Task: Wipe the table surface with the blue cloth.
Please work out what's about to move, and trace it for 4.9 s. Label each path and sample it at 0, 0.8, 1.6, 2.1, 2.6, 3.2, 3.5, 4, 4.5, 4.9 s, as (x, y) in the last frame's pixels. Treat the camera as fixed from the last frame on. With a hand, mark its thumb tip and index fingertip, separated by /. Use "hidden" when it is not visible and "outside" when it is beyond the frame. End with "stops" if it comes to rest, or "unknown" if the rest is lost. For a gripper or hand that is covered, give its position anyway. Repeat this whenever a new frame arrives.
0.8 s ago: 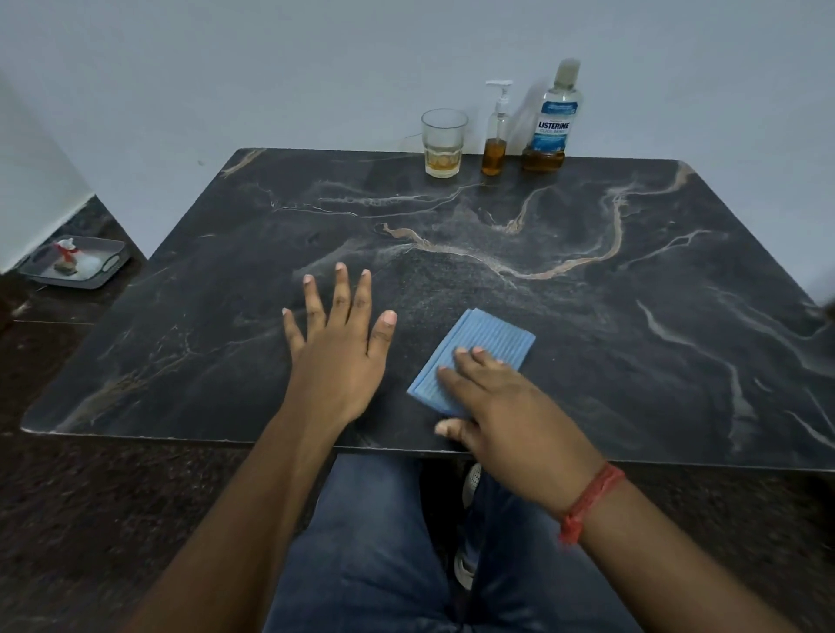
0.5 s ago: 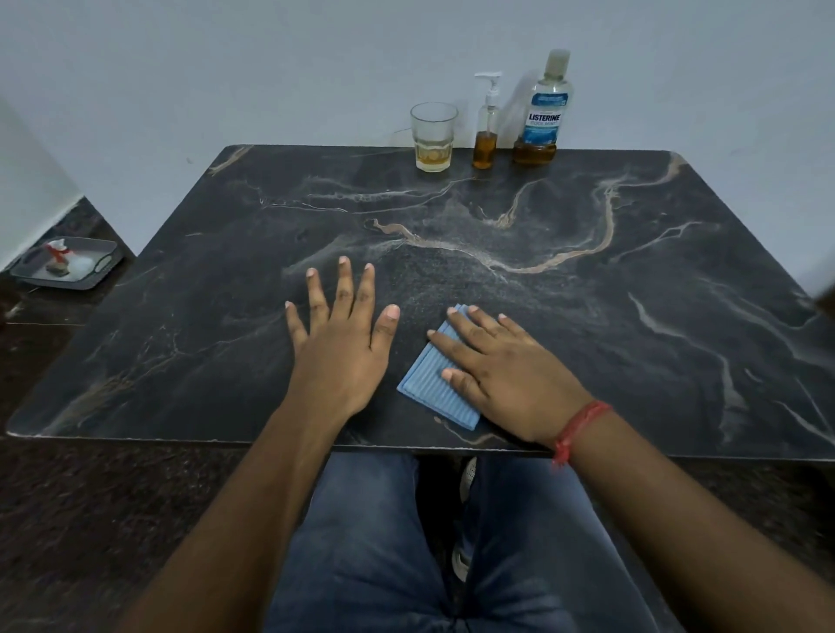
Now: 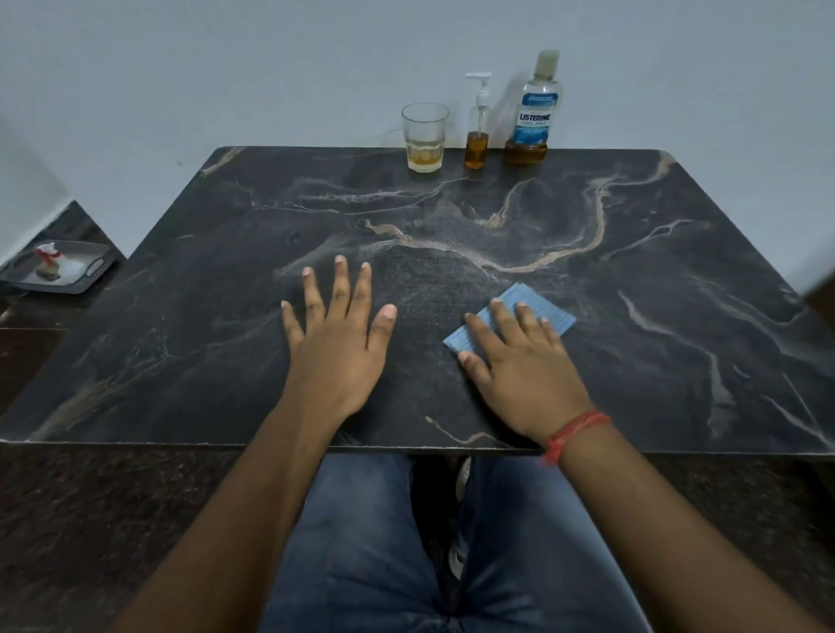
blue cloth: (510, 332) (571, 349) (576, 361) (587, 342) (566, 318) (447, 288) (409, 284) (350, 253) (377, 218) (450, 232)
left hand: (386, 306)/(362, 261) (440, 310)/(416, 262) (501, 308)/(477, 255) (497, 305)/(474, 254) (476, 298)/(453, 248) (391, 280)/(366, 239) (351, 272)/(325, 236) (317, 259)/(293, 226) (319, 249)/(296, 217) (366, 245)/(343, 209)
right hand: (464, 350)/(471, 313) (529, 370)/(532, 332) (545, 388)/(554, 340) (563, 360)/(574, 317) (532, 330)/(549, 288) (423, 314)/(432, 266) (389, 309)/(393, 263) (330, 276)/(337, 240) (352, 231)/(371, 202) (425, 248)/(442, 216)

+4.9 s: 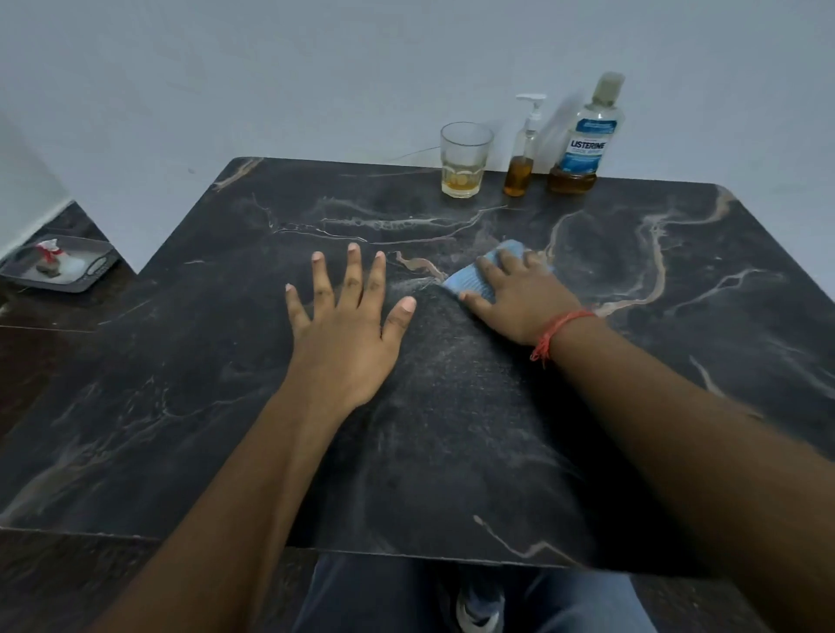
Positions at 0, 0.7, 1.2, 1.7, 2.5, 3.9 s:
blue cloth: (492, 273) (593, 307) (670, 306) (752, 346) (782, 440) (454, 276)
left hand: (407, 299)/(377, 248) (535, 321)/(504, 263) (581, 331)/(549, 273) (612, 351)/(579, 288) (627, 384)/(590, 316) (419, 274)/(393, 227)
right hand: (464, 291)/(482, 252) (572, 327)/(575, 288) (643, 319)/(640, 288) (727, 351)/(711, 324) (766, 470)/(717, 404) (426, 278)/(424, 242)

